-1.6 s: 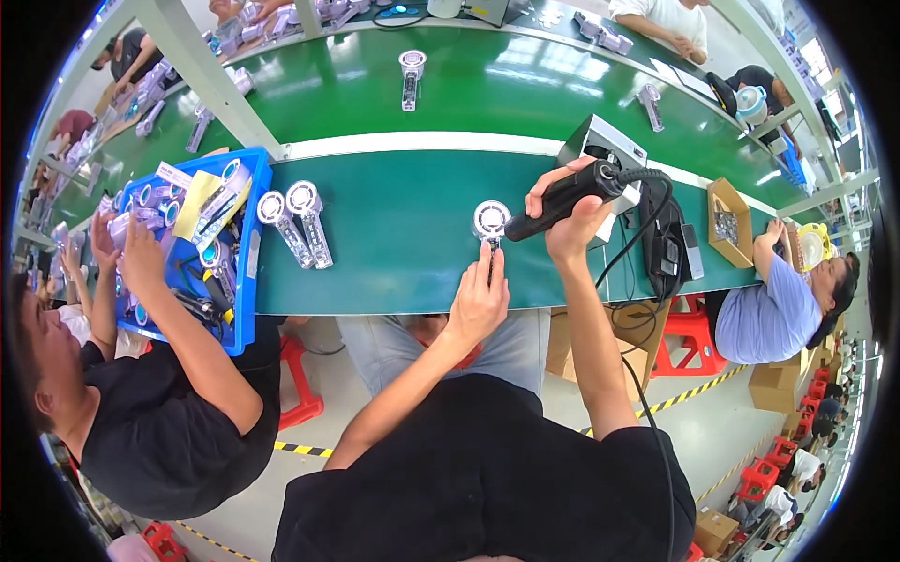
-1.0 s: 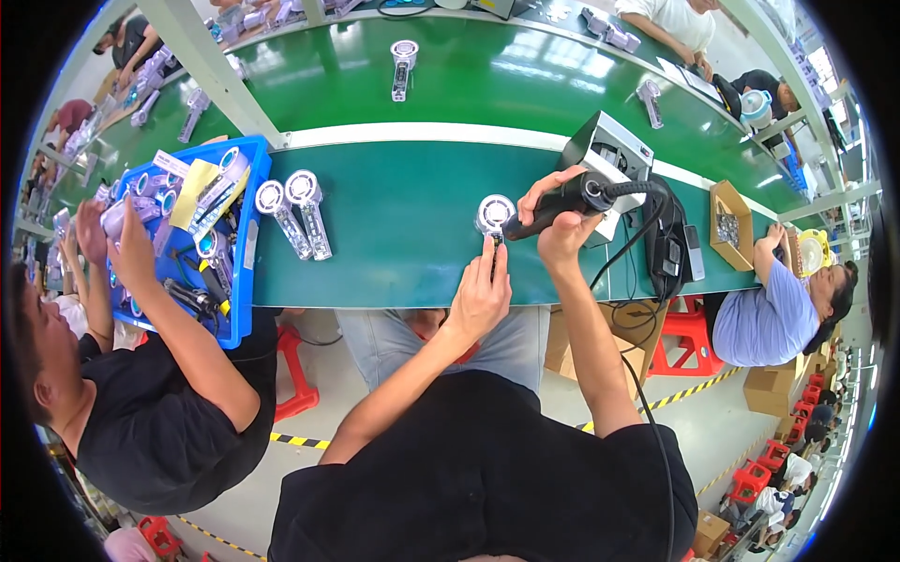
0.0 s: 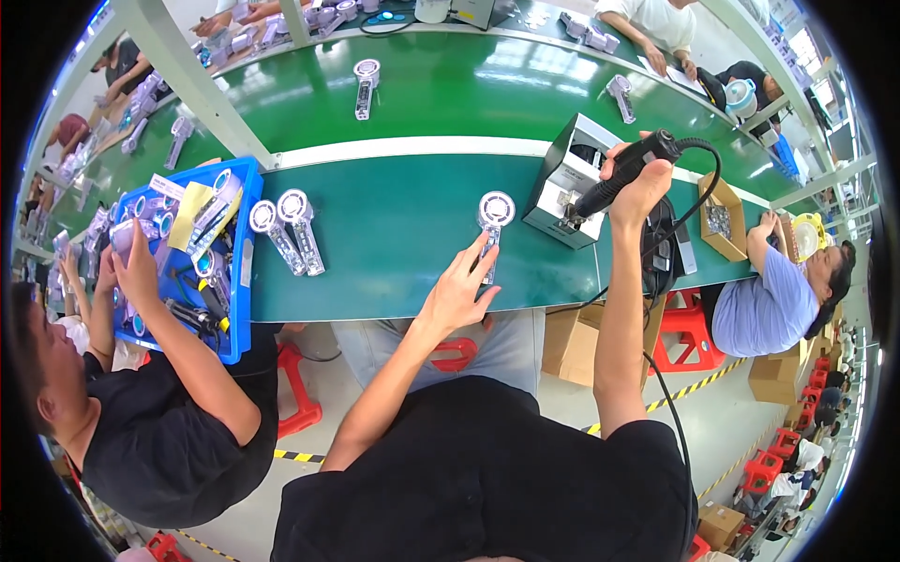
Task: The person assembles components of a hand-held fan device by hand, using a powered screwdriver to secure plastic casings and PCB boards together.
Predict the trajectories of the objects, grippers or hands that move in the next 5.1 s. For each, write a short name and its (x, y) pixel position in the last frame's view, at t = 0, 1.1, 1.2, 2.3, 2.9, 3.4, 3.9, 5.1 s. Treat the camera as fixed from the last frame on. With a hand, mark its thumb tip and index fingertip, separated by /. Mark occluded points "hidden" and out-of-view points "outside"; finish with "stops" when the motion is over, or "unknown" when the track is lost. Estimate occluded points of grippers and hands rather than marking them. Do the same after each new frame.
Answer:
black electric screwdriver: (623, 174) (645, 178) (639, 178) (620, 168) (537, 179) (515, 184) (546, 187) hidden
left hand: (494, 288)/(496, 248) (486, 286)/(494, 249) (487, 286)/(494, 249) (486, 286)/(495, 250) (488, 287)/(496, 248) (486, 287)/(495, 249) (489, 286)/(495, 249) (496, 266)/(503, 249)
right hand: (669, 163)/(641, 133) (704, 191)/(669, 145) (693, 183)/(658, 141) (668, 146)/(635, 125) (577, 186)/(536, 139) (532, 201)/(503, 156) (582, 194)/(553, 150) unknown

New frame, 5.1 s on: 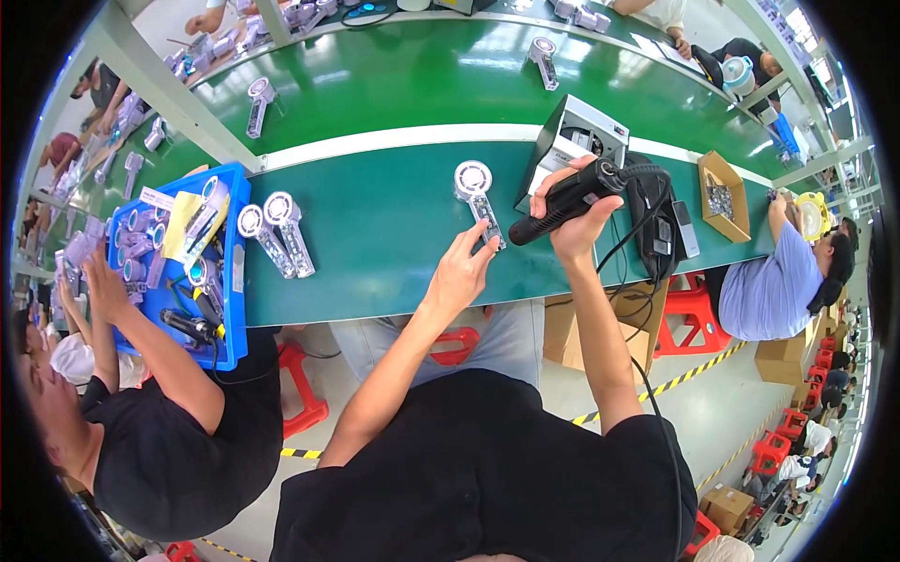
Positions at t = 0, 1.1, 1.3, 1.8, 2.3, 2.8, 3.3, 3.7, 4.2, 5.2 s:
black electric screwdriver: hidden (626, 166) (624, 150) (609, 154) (545, 201) (539, 210) (533, 224) (529, 225) (639, 254) (686, 225)
lilac hand-held fan: (478, 200) (472, 201) (472, 200) (469, 201) (471, 200) (468, 203) (467, 202) (467, 201) (469, 119) (324, 81)
lilac hand-held fan: (544, 62) (544, 62) (544, 62) (544, 62) (544, 62) (544, 62) (544, 62) (544, 62) (544, 62) (495, 92)
left hand: (489, 257)/(496, 239) (492, 260)/(497, 230) (491, 260)/(496, 229) (490, 258)/(495, 230) (490, 257)/(494, 230) (491, 257)/(495, 230) (489, 257)/(495, 231) (490, 257)/(495, 233) (452, 177)/(459, 150) (453, 145)/(459, 129)

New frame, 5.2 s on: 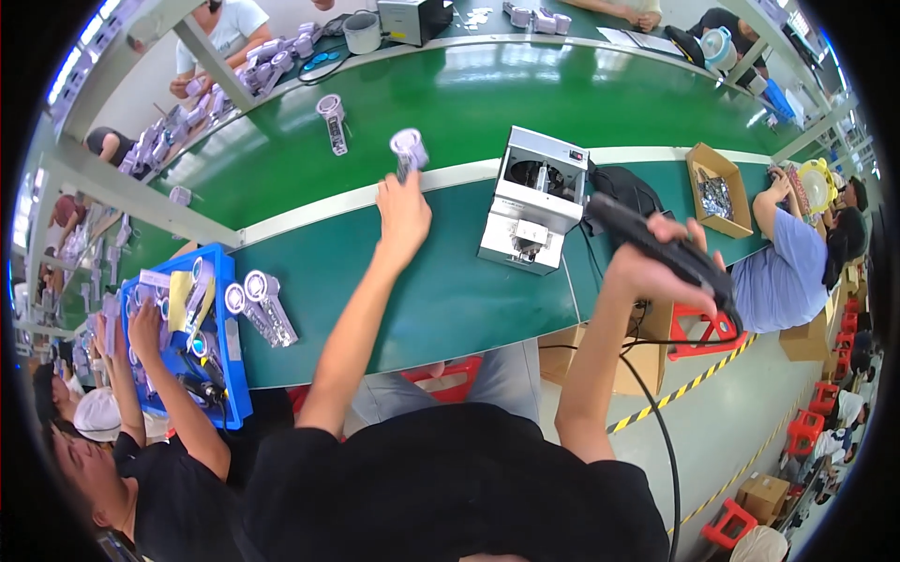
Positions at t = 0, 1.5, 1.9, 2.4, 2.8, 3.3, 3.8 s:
black electric screwdriver: (658, 250) (664, 240) (603, 282) (600, 278) (638, 234) (557, 193) (552, 197)
lilac hand-held fan: (408, 156) (432, 272) (429, 271) (412, 299) stops
left hand: (411, 194)/(415, 176) (446, 325)/(441, 290) (447, 327)/(443, 296) (134, 437)/(146, 420) (136, 371)/(143, 350) (135, 332)/(135, 314) (284, 488)/(255, 460)
right hand: (709, 314)/(709, 237) (698, 206)/(710, 219) (622, 249)/(635, 253) (653, 266)/(649, 259) (651, 188)/(663, 195) (602, 152)/(568, 125) (612, 144)/(555, 125)

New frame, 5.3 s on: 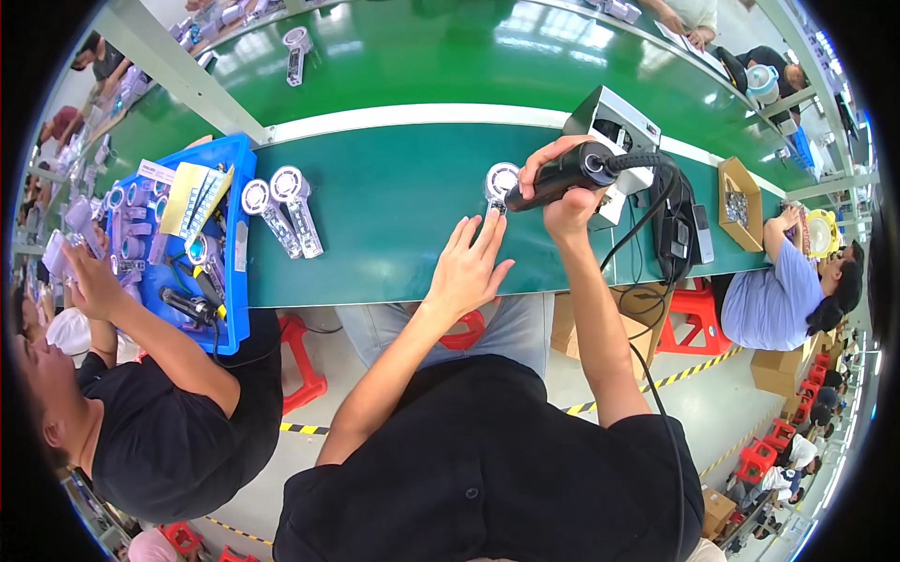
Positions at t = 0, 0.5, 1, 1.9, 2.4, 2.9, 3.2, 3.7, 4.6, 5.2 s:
black electric screwdriver: (560, 177) (571, 185) (656, 166) (539, 155) (536, 157) (703, 173) (673, 170) (652, 158) (540, 148) (530, 154)
left hand: (508, 262)/(503, 218) (497, 265)/(505, 220) (490, 263)/(501, 223) (490, 265)/(502, 225) (490, 263)/(501, 225) (495, 261)/(509, 223) (503, 259)/(511, 219) stops
right hand: (582, 209)/(547, 145) (599, 215)/(566, 154) (720, 177)/(667, 120) (592, 161)/(526, 117) (579, 167)/(521, 130) (751, 200)/(731, 143) (745, 194)/(685, 131) (728, 152)/(664, 110) (587, 157)/(524, 120) (577, 170)/(502, 136)

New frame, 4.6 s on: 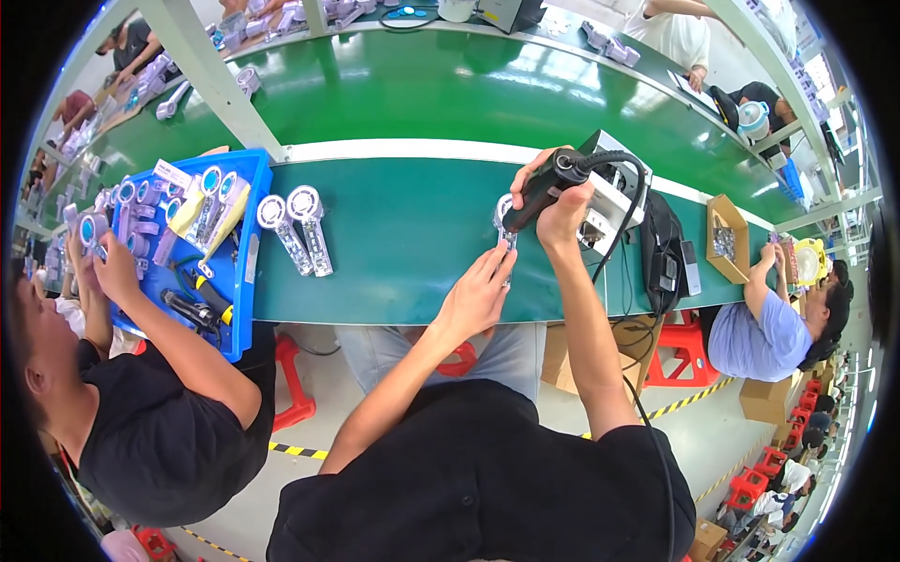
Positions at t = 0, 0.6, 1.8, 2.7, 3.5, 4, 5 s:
black electric screwdriver: (544, 190) (536, 195) (655, 208) (614, 240) (609, 251) (607, 259) (606, 262)
right hand: (586, 199)/(531, 163) (577, 210)/(511, 177) (707, 233)/(662, 174) (678, 248)/(620, 206) (664, 270)/(607, 221) (660, 285)/(604, 234) (667, 291)/(597, 249)

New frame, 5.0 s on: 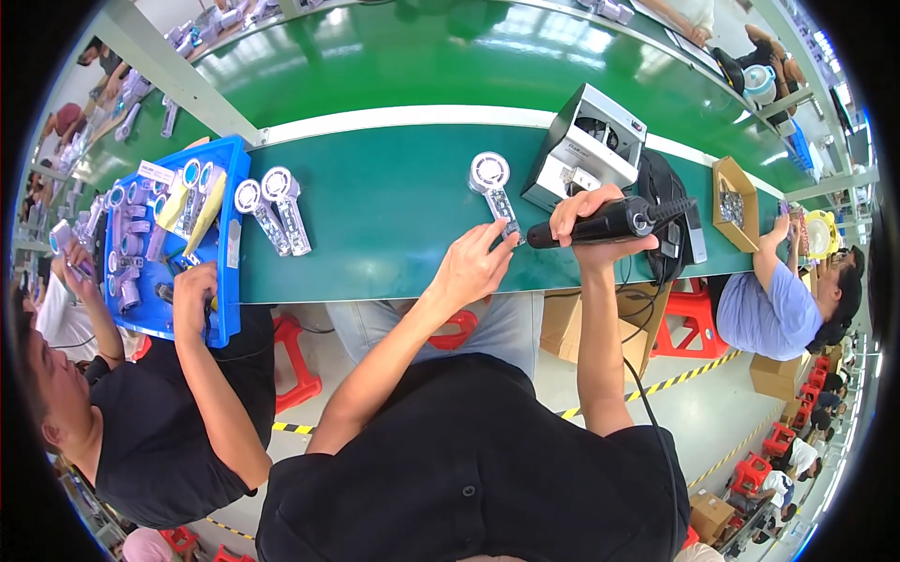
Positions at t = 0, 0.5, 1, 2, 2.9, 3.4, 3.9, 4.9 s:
black electric screwdriver: (592, 223) (593, 226) (592, 226) (632, 148) (580, 211) (571, 248) (576, 234) (566, 251)
right hand: (664, 256)/(582, 209) (664, 262)/(588, 210) (659, 260)/(586, 212) (696, 140)/(635, 111) (646, 229)/(578, 179) (617, 300)/(556, 224) (654, 264)/(568, 216) (635, 304)/(570, 225)

